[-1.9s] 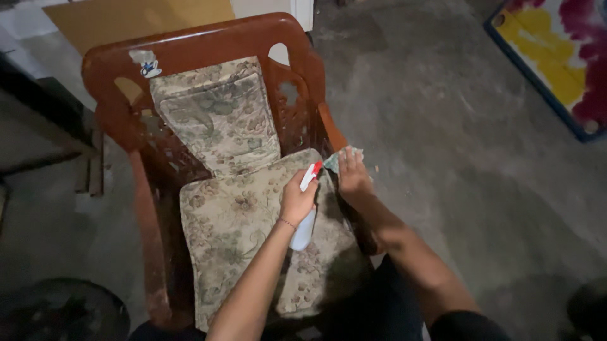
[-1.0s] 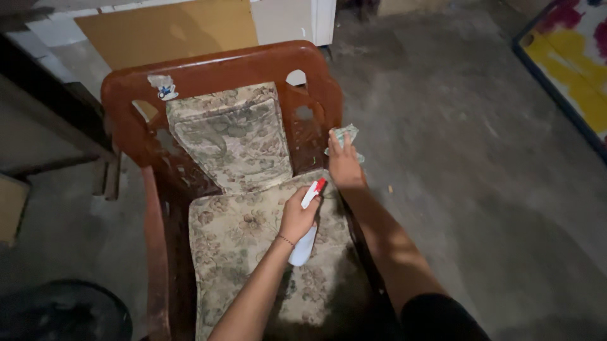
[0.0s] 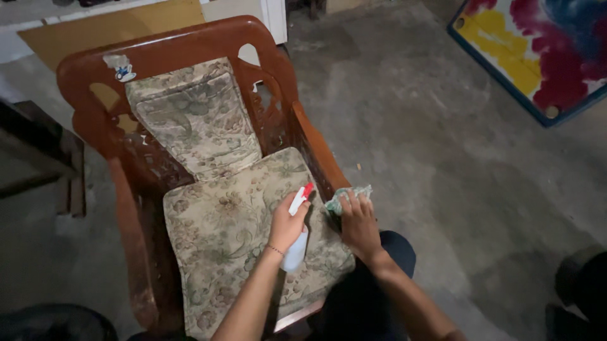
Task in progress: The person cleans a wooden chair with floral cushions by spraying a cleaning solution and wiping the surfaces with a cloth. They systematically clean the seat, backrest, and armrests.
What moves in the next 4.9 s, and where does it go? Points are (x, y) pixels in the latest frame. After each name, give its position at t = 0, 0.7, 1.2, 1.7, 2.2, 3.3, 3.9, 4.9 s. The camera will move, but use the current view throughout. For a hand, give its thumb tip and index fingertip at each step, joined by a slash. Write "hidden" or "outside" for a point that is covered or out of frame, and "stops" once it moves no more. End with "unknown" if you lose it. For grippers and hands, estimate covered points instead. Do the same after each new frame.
white spray bottle with red nozzle: (297, 230) (307, 253) (303, 257) (310, 258) (310, 258) (306, 259) (302, 260) (313, 265)
green checked cleaning cloth: (348, 199) (370, 222) (345, 177) (352, 203) (354, 203) (344, 187) (372, 206) (361, 207)
left hand: (308, 203)/(308, 199) (320, 224)/(319, 222) (315, 230)/(315, 222) (322, 231)/(322, 226) (321, 232)/(322, 226) (316, 231)/(317, 226) (310, 234)/(310, 223) (327, 239)/(328, 233)
right hand: (344, 217)/(342, 196) (373, 241)/(370, 219) (330, 185)/(339, 165) (347, 219)/(350, 199) (342, 208)/(352, 190) (332, 198)/(342, 177) (379, 211)/(382, 199) (354, 223)/(366, 207)

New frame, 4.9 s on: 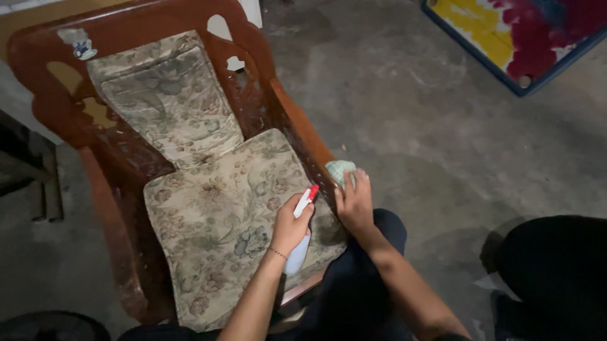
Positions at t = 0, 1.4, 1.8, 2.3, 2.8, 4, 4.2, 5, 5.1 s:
white spray bottle with red nozzle: (301, 232) (297, 231) (290, 231) (290, 232) (282, 221) (284, 203) (284, 202) (277, 192) (275, 189)
green checked cleaning cloth: (342, 172) (334, 159) (330, 169) (327, 145) (314, 145) (320, 144) (318, 139) (311, 128) (308, 123)
left hand: (312, 205)/(313, 200) (307, 202)/(308, 197) (299, 202)/(300, 197) (300, 205)/(301, 199) (288, 191)/(288, 185) (291, 175)/(292, 172) (291, 175)/(291, 173) (284, 165)/(284, 160) (282, 162)/(282, 155)
right hand: (338, 190)/(347, 172) (324, 178)/(328, 157) (325, 196)/(322, 174) (318, 171)/(318, 145) (307, 174)/(306, 145) (314, 171)/(313, 144) (312, 164)/(312, 138) (306, 154)/(305, 130) (301, 150)/(303, 122)

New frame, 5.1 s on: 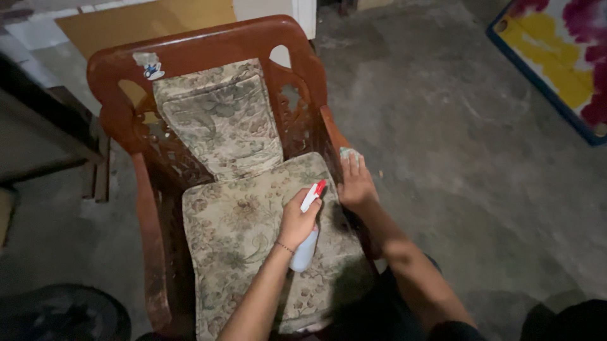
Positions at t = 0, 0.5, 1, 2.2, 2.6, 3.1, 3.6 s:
white spray bottle with red nozzle: (307, 228) (304, 212) (301, 199) (311, 251) (326, 288) stops
green checked cleaning cloth: (351, 158) (346, 156) (332, 113) (363, 195) (382, 237) (375, 228) (372, 211)
left hand: (319, 201)/(320, 193) (316, 186)/(316, 183) (312, 172)/(313, 168) (323, 221)/(323, 215) (340, 260)/(340, 251) (337, 264)/(338, 254) (337, 261)/(337, 255)
right hand: (340, 185)/(346, 157) (340, 182)/(341, 157) (327, 147)/(328, 111) (349, 224)/(353, 196) (377, 268)/(376, 241) (366, 251)/(365, 229) (358, 243)/(361, 209)

